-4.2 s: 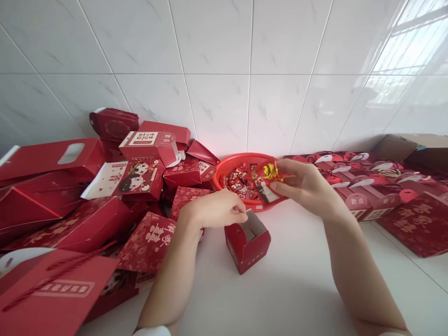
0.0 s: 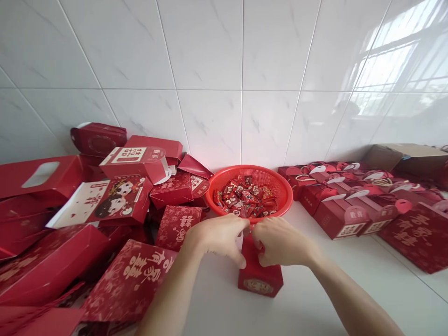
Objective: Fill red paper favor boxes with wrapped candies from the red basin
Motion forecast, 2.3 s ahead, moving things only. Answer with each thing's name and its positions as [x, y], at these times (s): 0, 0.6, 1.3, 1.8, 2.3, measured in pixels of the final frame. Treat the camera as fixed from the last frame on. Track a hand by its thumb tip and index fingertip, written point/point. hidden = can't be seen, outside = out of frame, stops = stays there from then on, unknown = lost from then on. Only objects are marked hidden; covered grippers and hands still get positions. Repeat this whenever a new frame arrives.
small red paper favor box: [260, 269] [314, 266] [366, 264] [395, 239] hidden
left hand: [243, 270]/[247, 243] [267, 273]/[271, 241] [269, 261]/[268, 238] [270, 263]/[268, 239] [271, 266]/[273, 240]
right hand: [264, 260]/[263, 255] [328, 251]/[320, 259] [361, 259]/[362, 235] [392, 231]/[396, 218] unknown

